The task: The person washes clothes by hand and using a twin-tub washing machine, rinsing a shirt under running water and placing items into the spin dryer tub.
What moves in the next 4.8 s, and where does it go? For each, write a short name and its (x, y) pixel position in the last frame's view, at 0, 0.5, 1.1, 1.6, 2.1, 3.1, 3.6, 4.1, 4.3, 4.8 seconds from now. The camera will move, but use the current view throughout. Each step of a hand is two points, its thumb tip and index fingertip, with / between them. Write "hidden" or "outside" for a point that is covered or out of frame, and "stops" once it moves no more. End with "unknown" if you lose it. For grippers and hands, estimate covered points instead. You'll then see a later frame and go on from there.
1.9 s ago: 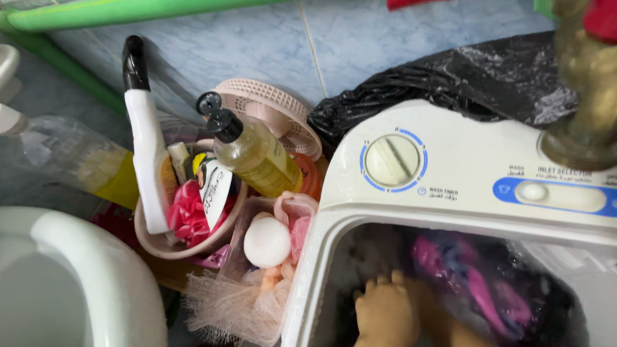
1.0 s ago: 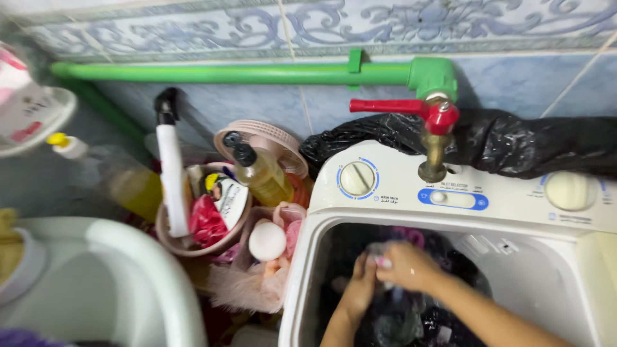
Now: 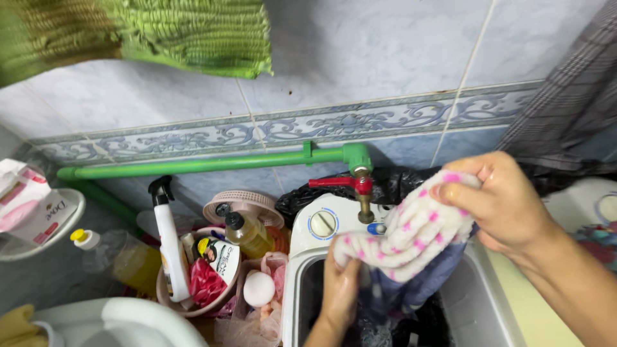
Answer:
blue, white and pink polka-dot fleece garment: (410, 249) (483, 228) (407, 302) (380, 302) outside stops
black garment: hidden hidden hidden hidden hidden hidden (392, 288) (436, 263) (449, 244) (457, 253)
left hand: (361, 255)/(361, 239) (381, 176)/(377, 154) (371, 326)/(370, 328) (358, 302)/(359, 298) (353, 308)/(348, 300) (360, 317)/(352, 304) (379, 308)/(367, 291) (439, 300)/(414, 265) (436, 293)/(421, 262) (417, 230)/(439, 214)
right hand: (437, 194)/(426, 195) (603, 85)/(582, 107) (426, 328)/(427, 327) (377, 290)/(376, 291) (381, 279)/(386, 264) (389, 288)/(394, 284) (390, 277)/(399, 277) (440, 226)/(439, 227) (491, 185)/(478, 184) (459, 240)/(473, 209)

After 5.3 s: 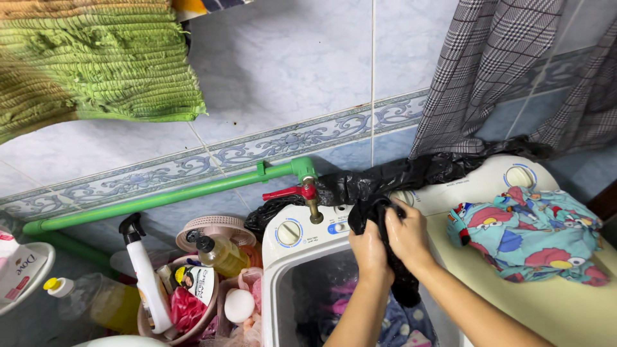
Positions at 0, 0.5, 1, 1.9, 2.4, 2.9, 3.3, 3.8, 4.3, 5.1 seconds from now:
black garment: (386, 236) (393, 219) (404, 229) (408, 229) (417, 227) (428, 240) (496, 265) (513, 248) (522, 251) (546, 259)
turquoise cartoon-print garment: (528, 236) (528, 236) (528, 236) (528, 236) (528, 236) (528, 236) (485, 237) (464, 215) (468, 230) (461, 190)
left hand: (372, 213)/(373, 207) (375, 198)/(368, 188) (385, 214)/(375, 197) (383, 210)/(386, 208) (391, 215)/(394, 204) (409, 197)/(411, 193) (510, 236)/(488, 174) (522, 216)/(503, 176) (530, 229)/(532, 178) (546, 210)/(532, 168)
right hand: (388, 209)/(393, 200) (429, 226)/(402, 227) (418, 189)/(378, 198) (388, 222)/(391, 207) (404, 222)/(410, 215) (485, 216)/(497, 168) (528, 236)/(540, 217) (567, 177)/(568, 153) (564, 206)/(571, 203) outside

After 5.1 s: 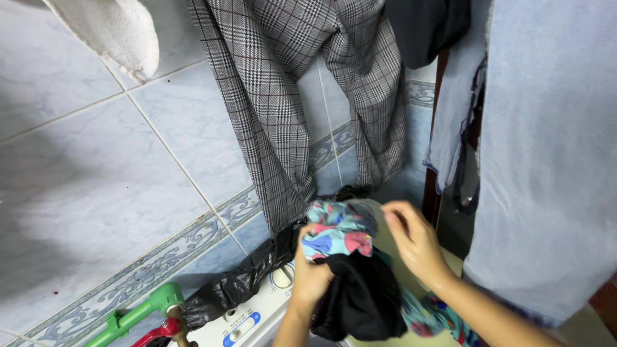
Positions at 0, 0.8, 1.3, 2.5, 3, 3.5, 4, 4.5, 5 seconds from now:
black garment: (362, 297) (329, 332) outside outside outside outside outside (348, 312) (366, 304)
turquoise cartoon-print garment: (339, 233) (288, 242) (338, 280) outside hidden outside (215, 333) (291, 240) (309, 235)
cream spin dryer lid: (429, 304) (408, 297) (414, 320) (412, 319) (395, 333) (319, 274) (317, 228) (377, 215) (377, 215)
round translucent inner lid: hidden hidden hidden hidden hidden (392, 333) (392, 333) (392, 333) (408, 318)
left hand: (345, 258)/(326, 229) (313, 246)/(275, 205) (357, 268)/(321, 223) (304, 317)/(272, 270) (162, 324)/(107, 275) outside/(46, 316) (264, 279)/(238, 238) (315, 227)/(283, 188) (323, 228)/(294, 189)
right hand: (386, 222)/(386, 215) (428, 295)/(485, 312) (422, 290)/(468, 304) (423, 313)/(450, 324) (433, 300)/(446, 294) (335, 188)/(344, 166) (318, 187)/(317, 147) (403, 302)/(398, 294) (452, 335)/(418, 317)

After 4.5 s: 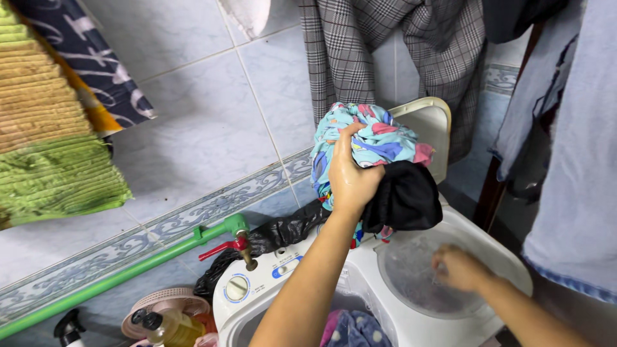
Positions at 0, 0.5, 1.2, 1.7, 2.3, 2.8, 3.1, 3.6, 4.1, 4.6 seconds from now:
black garment: (403, 198) (417, 199) (425, 195) (444, 193) (445, 243) (436, 276) (436, 276) (436, 276) (436, 276) hidden
turquoise cartoon-print garment: (371, 143) (381, 143) (394, 132) (399, 137) (407, 162) (392, 166) (384, 186) (405, 190) (463, 182) (423, 268)
round translucent inner lid: (432, 272) (442, 270) hidden hidden hidden (419, 208) (432, 183) (428, 171) (423, 177) (418, 183)
left hand: (378, 165)/(360, 127) (385, 168)/(369, 129) (389, 155)/(362, 122) (418, 158)/(403, 128) (436, 202)/(424, 156) (422, 171)/(408, 155) (399, 168)/(393, 162) (389, 166)/(386, 163) (437, 133)/(444, 133) (373, 246)/(376, 235)
right hand: (439, 272)/(435, 264) (482, 313)/(450, 290) (411, 208)/(412, 207) (423, 187)/(417, 186) (445, 202)/(438, 197) (439, 165)/(414, 172) (424, 162)/(392, 175) (431, 152)/(420, 160) (438, 149)/(426, 158) (432, 152)/(424, 158)

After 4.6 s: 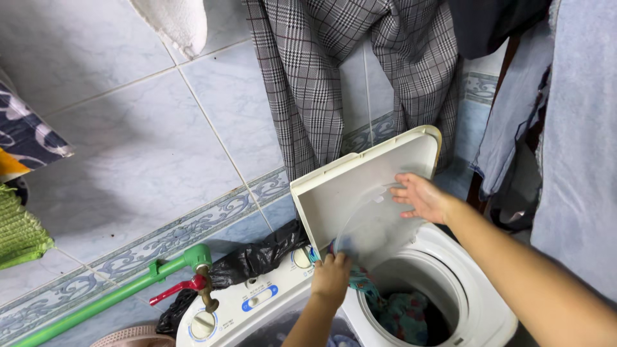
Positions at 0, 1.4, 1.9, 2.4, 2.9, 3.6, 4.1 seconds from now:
turquoise cartoon-print garment: (395, 308) (386, 311) (383, 322) (415, 307) (409, 323) hidden hidden
cream spin dryer lid: (366, 198) (366, 198) (366, 198) (366, 198) (398, 275) outside outside
left hand: (342, 280)/(346, 267) (346, 295)/(344, 293) (368, 297)/(360, 285) (414, 275)/(397, 273) (347, 310)/(349, 312) (360, 306)/(351, 302) (357, 327)/(341, 313)
right hand: (402, 176)/(395, 179) (379, 201)/(386, 186) (382, 208)/(389, 188) (393, 214)/(396, 191) (427, 217)/(421, 215) (493, 294)/(496, 297) (433, 303)/(467, 300)

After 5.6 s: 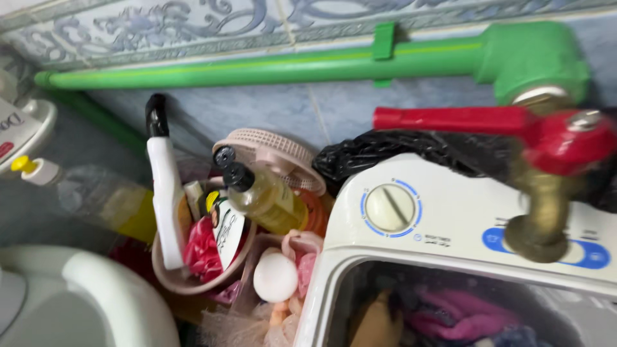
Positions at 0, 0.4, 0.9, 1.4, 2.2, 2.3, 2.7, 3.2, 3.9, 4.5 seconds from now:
blue, white and pink polka-dot fleece garment: (468, 323) (470, 327) outside outside stops
navy blue garment: hidden hidden (467, 321) outside outside outside (460, 337) outside hidden hidden
left hand: (401, 323)/(385, 302) (407, 345)/(389, 317) outside/(397, 327) outside/(396, 328) outside/(394, 324) outside/(394, 326) outside/(402, 329) outside/(388, 318) unknown
right hand: (399, 310)/(403, 308) (492, 267)/(504, 278) (481, 282)/(494, 278) outside/(423, 341) outside outside outside outside unknown

